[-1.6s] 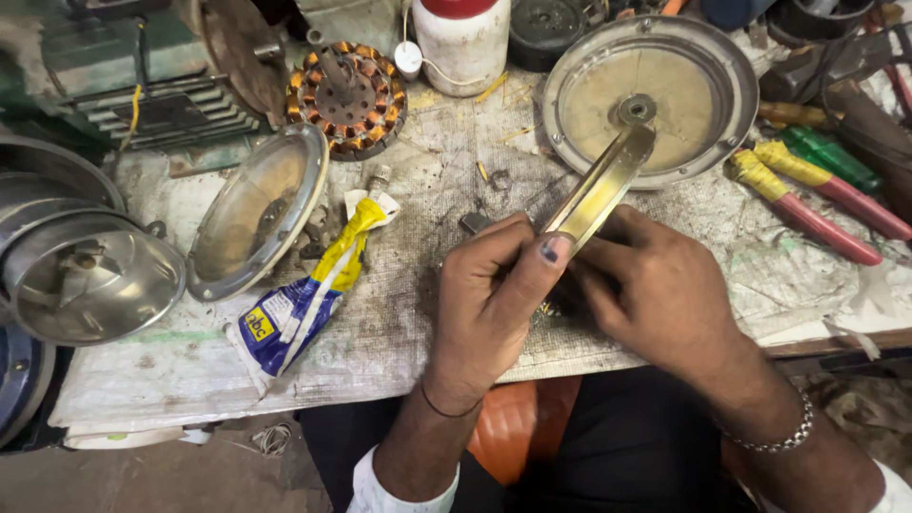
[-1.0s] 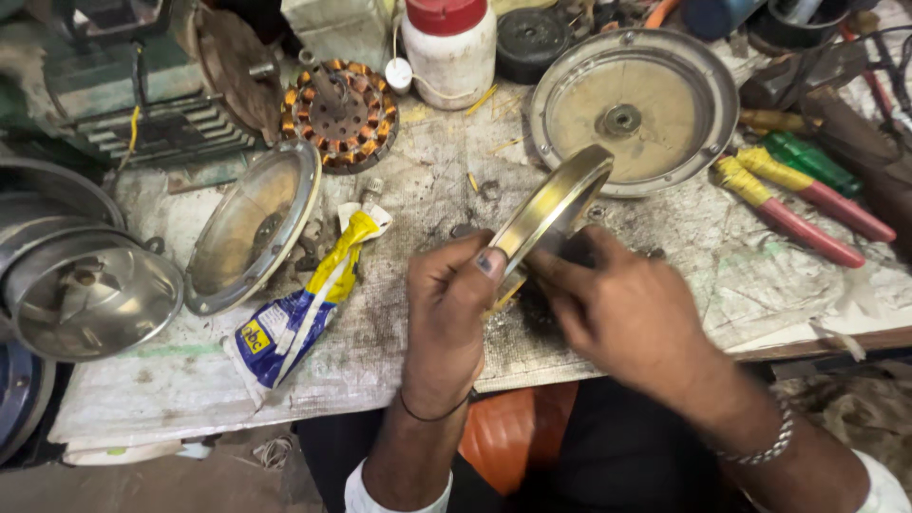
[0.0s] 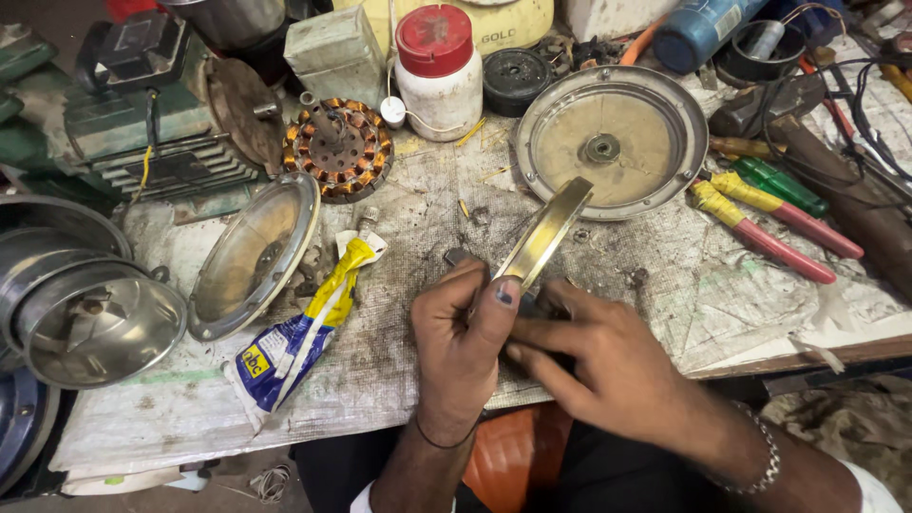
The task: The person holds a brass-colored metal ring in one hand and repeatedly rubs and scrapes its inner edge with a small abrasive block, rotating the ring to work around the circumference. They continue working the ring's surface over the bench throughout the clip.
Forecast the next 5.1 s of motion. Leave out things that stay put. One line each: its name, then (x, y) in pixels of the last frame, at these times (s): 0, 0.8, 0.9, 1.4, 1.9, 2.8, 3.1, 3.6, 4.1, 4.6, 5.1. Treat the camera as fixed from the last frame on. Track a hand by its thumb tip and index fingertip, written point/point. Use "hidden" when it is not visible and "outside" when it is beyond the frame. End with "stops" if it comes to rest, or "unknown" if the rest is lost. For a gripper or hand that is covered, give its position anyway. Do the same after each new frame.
left hand: (514, 279)/(489, 323) (515, 280)/(496, 320) (517, 281)/(490, 324) (511, 278)/(495, 318) (522, 282)/(496, 320) (530, 285)/(510, 320) (537, 289)/(511, 322) (542, 293)/(516, 324) (543, 294)/(521, 322) (545, 292)/(517, 321) (511, 274)/(503, 313)
right hand: (527, 351)/(511, 326) (522, 347)/(510, 324) (543, 337)/(532, 316) (530, 345)/(520, 330) (532, 337)/(520, 322) (542, 342)/(534, 319) (549, 330)/(549, 308) (542, 341)/(541, 317) (543, 340)/(534, 325) (543, 332)/(549, 315) (535, 326)/(530, 299)

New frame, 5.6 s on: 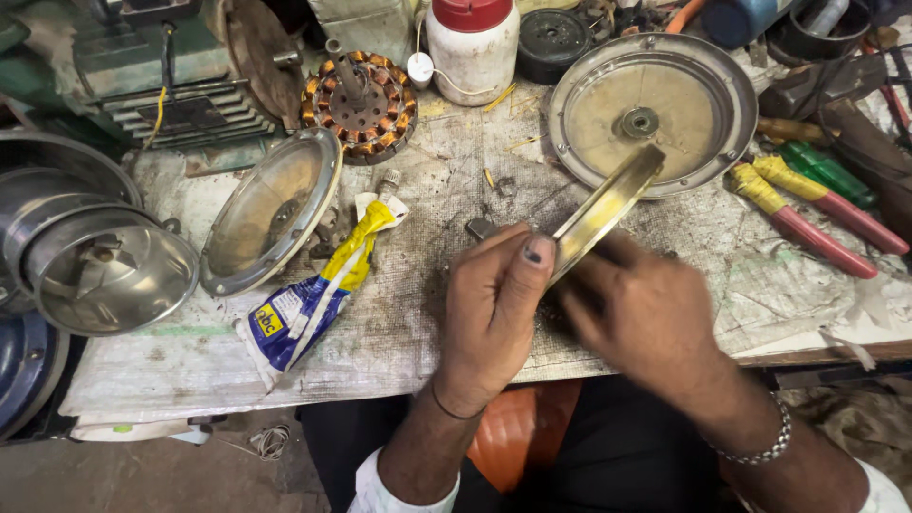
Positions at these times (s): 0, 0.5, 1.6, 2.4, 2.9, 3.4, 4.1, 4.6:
left hand: (540, 243)/(534, 285) (556, 247)/(551, 281) (563, 250)/(550, 289) (566, 251)/(554, 289) (561, 249)/(545, 289) (560, 249)/(548, 289) (561, 246)/(552, 281) (556, 243)/(543, 284)
right hand: (571, 295)/(578, 266) (580, 299)/(590, 268) (560, 316)/(553, 293) (563, 298)/(568, 282) (570, 301)/(572, 280) (549, 318)/(549, 304) (556, 303)/(562, 282) (557, 303)/(561, 286)

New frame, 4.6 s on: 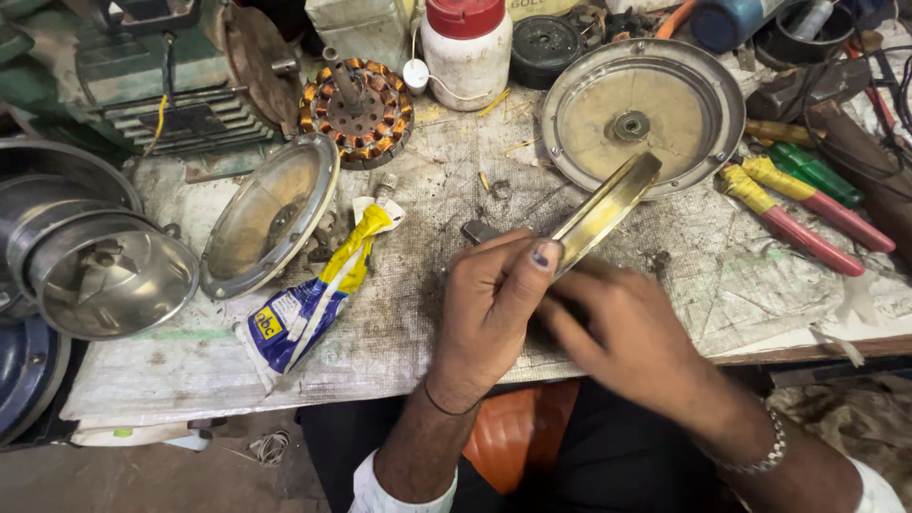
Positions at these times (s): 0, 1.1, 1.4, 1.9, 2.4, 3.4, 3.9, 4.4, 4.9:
brass-colored metal ring: (598, 221) (588, 215) (593, 218) (577, 210) (585, 220) (605, 233) stops
small dark abrasive block: hidden hidden hidden (557, 264) (542, 296) hidden hidden hidden hidden
left hand: (548, 244)/(537, 285) (535, 241)/(527, 284) (537, 246)/(529, 288) (521, 233)/(529, 279) (518, 242)/(516, 284) (555, 254)/(534, 292) (550, 252)/(535, 292) stops
right hand: (552, 304)/(556, 287) (567, 289)/(571, 261) (555, 293)/(557, 274) (548, 295)/(545, 269) (542, 322)/(528, 287) (571, 311)/(571, 278) (576, 311)/(577, 284) (583, 306)/(586, 278) (574, 307)/(564, 293)

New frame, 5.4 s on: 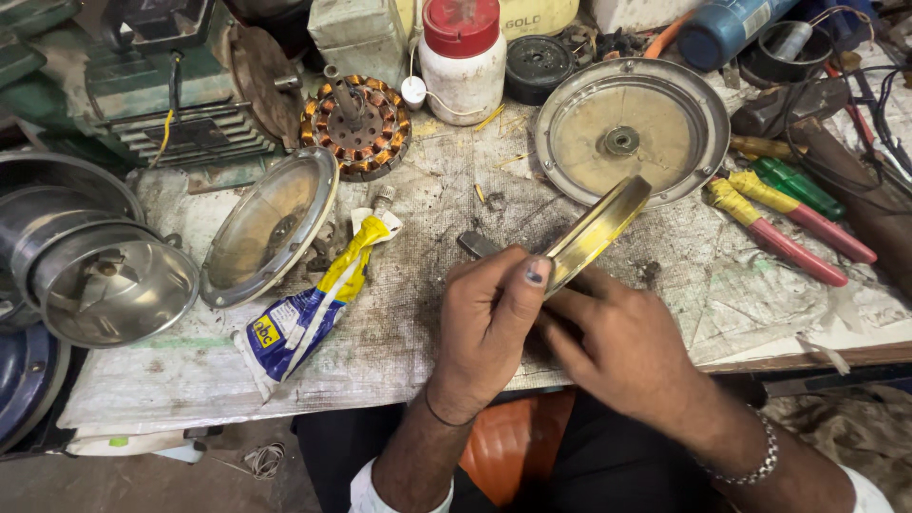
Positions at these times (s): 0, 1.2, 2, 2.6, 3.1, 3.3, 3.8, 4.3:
right hand: (551, 321)/(551, 288) (544, 337)/(534, 305) (542, 329)/(534, 297) (544, 333)/(533, 308) (545, 327)/(542, 305) (569, 314)/(568, 287) (547, 332)/(536, 314) (549, 332)/(538, 311)

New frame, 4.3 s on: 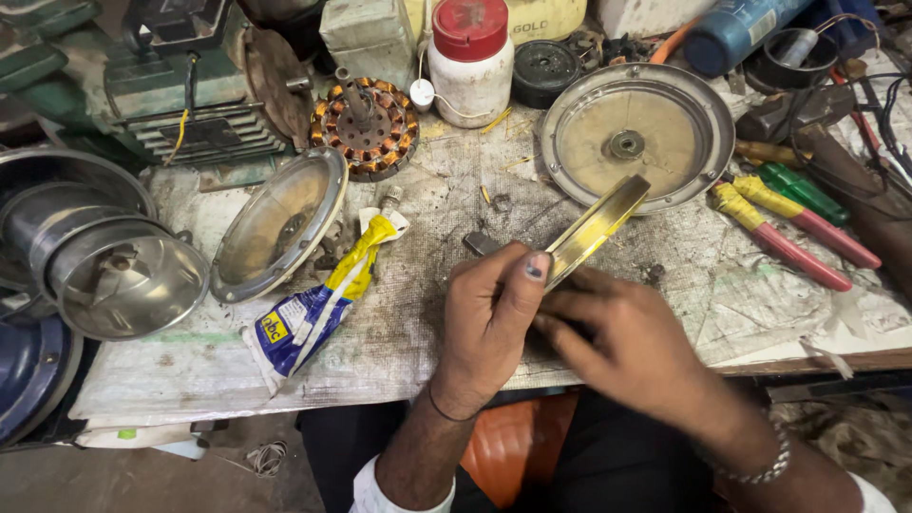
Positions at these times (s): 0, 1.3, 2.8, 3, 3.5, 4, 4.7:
brass-colored metal ring: (590, 237) (568, 234) (574, 231) (572, 235) (571, 233) (562, 230) (499, 225)
small dark abrasive block: hidden (557, 275) (561, 281) (554, 293) (543, 299) (638, 238) (549, 295)
left hand: (542, 258)/(525, 297) (510, 255)/(527, 237) (522, 249)/(530, 289) (523, 253)/(526, 295) (517, 246)/(524, 287) (513, 249)/(545, 270) (440, 236)/(471, 249)
right hand: (553, 333)/(542, 312) (557, 297)/(556, 261) (566, 296)/(571, 266) (549, 321)/(529, 296) (544, 330)/(528, 297) (622, 265)/(620, 221) (541, 336)/(523, 288)

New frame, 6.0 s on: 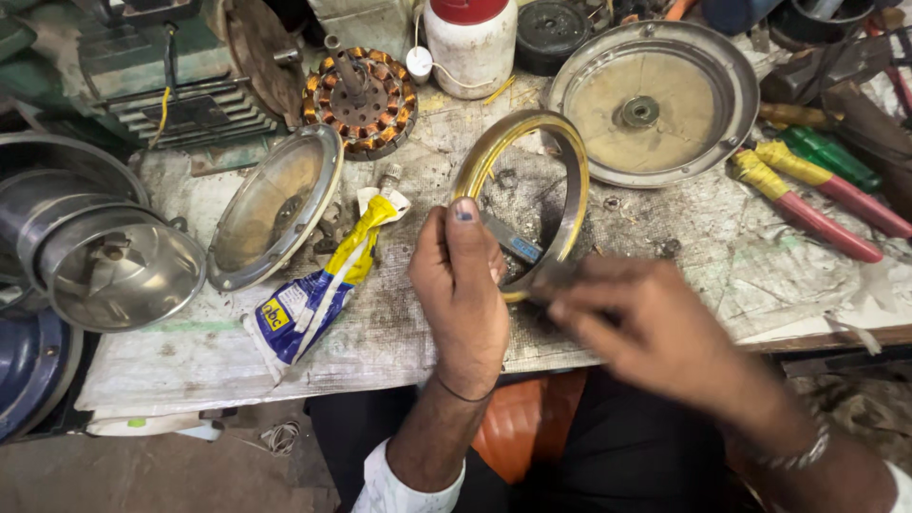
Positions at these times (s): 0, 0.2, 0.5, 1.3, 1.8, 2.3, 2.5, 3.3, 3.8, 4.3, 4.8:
brass-colored metal ring: (520, 205) (521, 204) (514, 203) (523, 202) (514, 204) (501, 217) (495, 219) (502, 217) (507, 215) (512, 212) (515, 212)
small dark abrasive block: (559, 282) (567, 279) (571, 273) (563, 279) (578, 256) (594, 236) (594, 235) (548, 291) (558, 285) (573, 277) (588, 263)
left hand: (464, 210)/(483, 243) (462, 208)/(484, 241) (451, 205)/(477, 238) (469, 209)/(485, 240) (454, 208)/(489, 224) (420, 197)/(471, 230) (415, 198)/(460, 221) (411, 200)/(441, 250) (420, 205)/(451, 252) (431, 205)/(461, 261) (432, 205)/(461, 264)
right hand: (563, 316)/(547, 298) (570, 312)/(562, 283) (564, 314)/(558, 284) (557, 311)/(543, 276) (567, 302)/(561, 267) (585, 277)/(574, 238) (582, 282)/(572, 242) (543, 326)/(528, 283) (562, 322)/(546, 276) (572, 312)/(562, 276) (583, 302)/(570, 256)

